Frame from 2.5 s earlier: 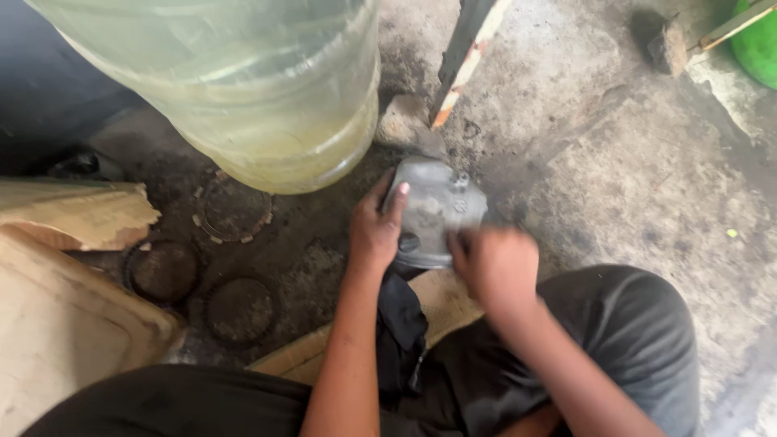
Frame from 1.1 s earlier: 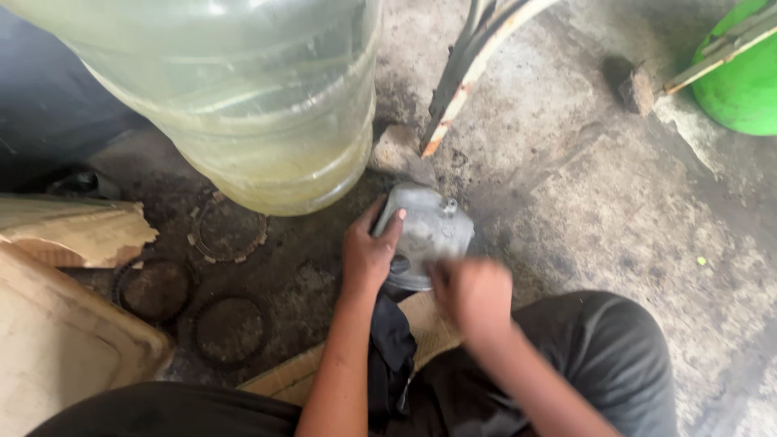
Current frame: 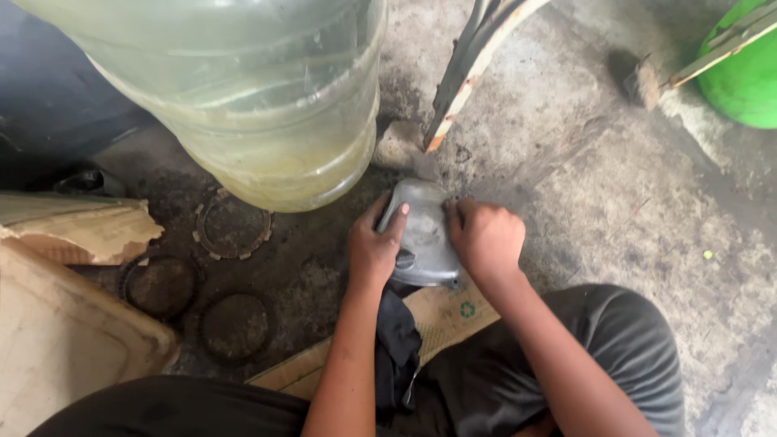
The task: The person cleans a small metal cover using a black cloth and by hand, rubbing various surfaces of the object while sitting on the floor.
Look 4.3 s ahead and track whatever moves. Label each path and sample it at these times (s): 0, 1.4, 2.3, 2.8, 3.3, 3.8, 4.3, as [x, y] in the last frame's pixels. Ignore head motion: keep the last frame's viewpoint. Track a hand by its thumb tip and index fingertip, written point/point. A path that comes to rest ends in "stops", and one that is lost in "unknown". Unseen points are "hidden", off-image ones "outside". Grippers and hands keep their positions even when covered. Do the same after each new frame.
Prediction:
right hand: [448, 204]/[462, 222] [434, 209]/[450, 231] [433, 227]/[452, 250] [424, 224]/[446, 244] [430, 201]/[449, 223] [444, 210]/[461, 225] [442, 211]/[455, 227]

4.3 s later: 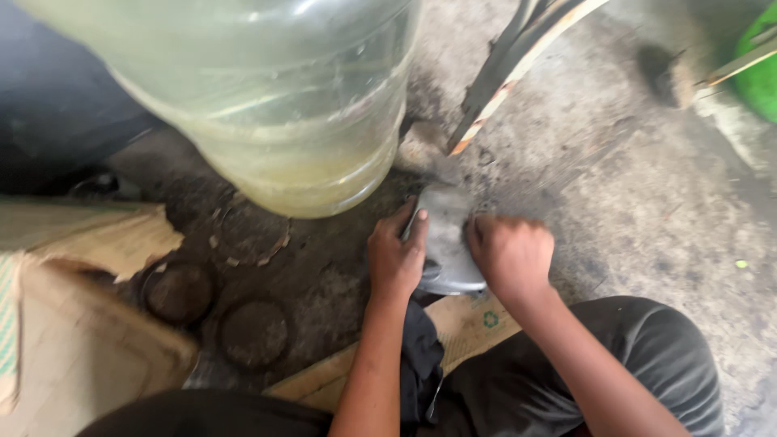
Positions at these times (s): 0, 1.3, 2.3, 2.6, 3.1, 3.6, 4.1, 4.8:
small gray metal cover: [447, 239] [443, 247] [450, 242] [449, 241] [454, 245] [459, 242] [479, 267] [466, 259]
small dark sandpaper piece: hidden hidden hidden hidden [601, 162] [617, 148] [548, 230] [515, 229]
left hand: [424, 213]/[413, 199] [419, 213]/[414, 197] [421, 211]/[414, 197] [421, 214]/[418, 201] [433, 213]/[389, 185] [392, 194]/[390, 198] [459, 273]/[430, 291] [457, 267]/[420, 285]
right hand: [465, 222]/[478, 238] [452, 209]/[461, 225] [475, 215]/[483, 234] [466, 224]/[473, 237] [614, 158]/[604, 163] [631, 141]/[607, 156] [566, 218]/[548, 217] [524, 216]/[518, 220]

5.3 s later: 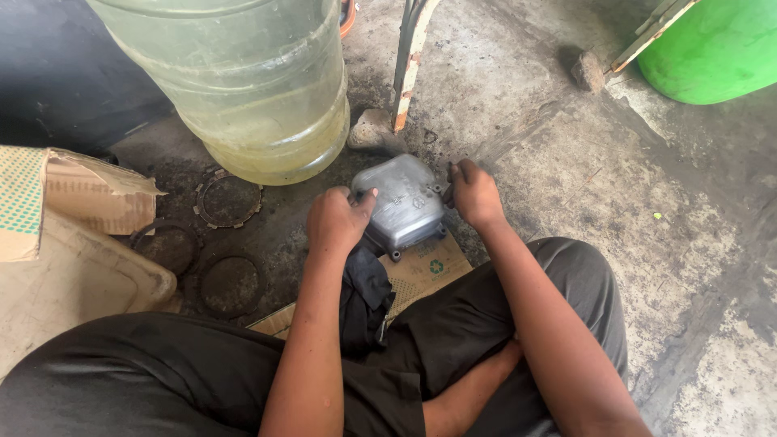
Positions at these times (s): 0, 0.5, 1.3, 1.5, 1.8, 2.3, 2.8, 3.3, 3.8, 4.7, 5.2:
small dark sandpaper piece: [448, 193] [424, 186] hidden hidden hidden hidden hidden hidden hidden hidden hidden
left hand: [375, 194]/[355, 212] [376, 177]/[345, 160] [380, 188]/[354, 159] [382, 186]/[355, 156] [385, 193]/[356, 166] [372, 181]/[352, 165] [374, 180]/[349, 163] [369, 180]/[343, 163] [375, 182]/[347, 162] stops
right hand: [455, 167]/[454, 182] [420, 186]/[433, 174] [398, 166]/[407, 162] [400, 164]/[406, 158] [403, 165]/[408, 163] [405, 185]/[411, 179] [407, 209]/[415, 205] [407, 215]/[405, 208] [416, 201]/[423, 200] stops

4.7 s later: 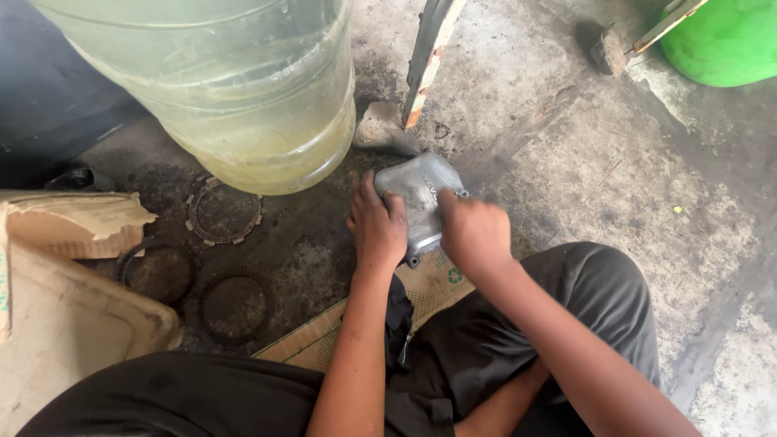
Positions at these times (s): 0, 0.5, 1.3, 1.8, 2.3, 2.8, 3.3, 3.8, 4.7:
small dark sandpaper piece: hidden hidden [436, 186] [452, 197] [449, 182] [439, 164] [437, 162] [454, 175] hidden
right hand: [445, 215]/[447, 208] [447, 214]/[447, 206] [445, 185]/[456, 186] [458, 213]/[450, 198] [474, 213]/[455, 174] [446, 169]/[449, 166] [438, 162]/[448, 159] [452, 172]/[453, 172] [456, 181]/[449, 174]

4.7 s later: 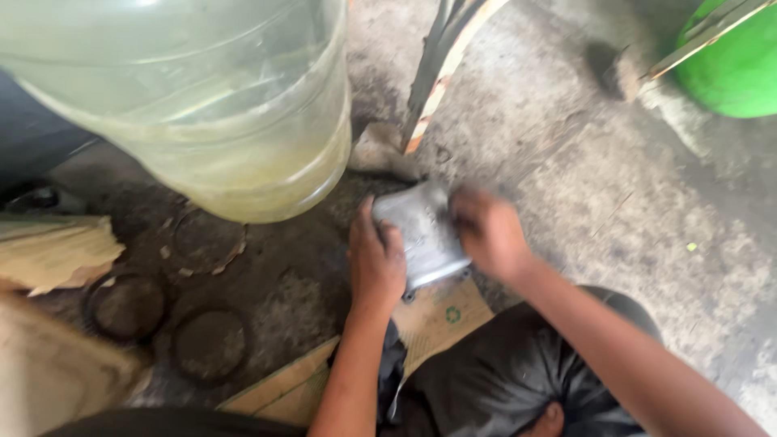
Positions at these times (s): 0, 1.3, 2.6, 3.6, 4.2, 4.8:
small dark sandpaper piece: hidden hidden hidden [460, 215] [314, 215] [368, 210]
left hand: [387, 221]/[368, 194] [387, 222]/[369, 194] [392, 223]/[374, 196] [388, 220]/[370, 195] [390, 220]/[372, 193] [321, 240]/[310, 232]
right hand: [454, 224]/[447, 216] [449, 214]/[443, 208] [439, 219]/[436, 214] [464, 214]/[464, 206] [448, 226]/[438, 221] [467, 203]/[455, 196]

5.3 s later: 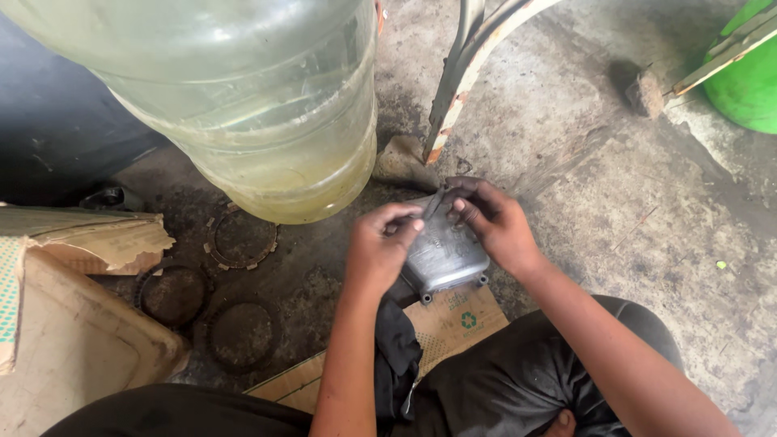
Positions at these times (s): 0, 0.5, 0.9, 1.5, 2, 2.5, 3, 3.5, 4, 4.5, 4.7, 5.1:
small gray metal cover: [442, 246] [442, 246] [442, 246] [463, 244] [462, 245] [439, 244] [441, 257] [456, 257] [440, 253] [436, 252] [452, 255] [446, 253]
left hand: [422, 225]/[419, 211] [445, 230]/[441, 186] [447, 233]/[440, 239] [443, 224]/[441, 196] [443, 224]/[436, 194] [455, 264]/[444, 230] [458, 289]/[448, 248] [446, 237]/[437, 204] [461, 230]/[450, 199] [462, 280]/[450, 243] [444, 246]/[433, 215] [436, 261]/[416, 232]
right hand: [456, 205]/[451, 185] [450, 200]/[447, 170] [462, 190]/[454, 173] [461, 188]/[445, 183] [461, 191]/[444, 187] [460, 192]/[448, 189] [453, 207]/[446, 200] [451, 206]/[446, 195] [455, 204]/[445, 201] [460, 198]/[445, 193] [455, 198]/[448, 193] [458, 201]/[450, 198]

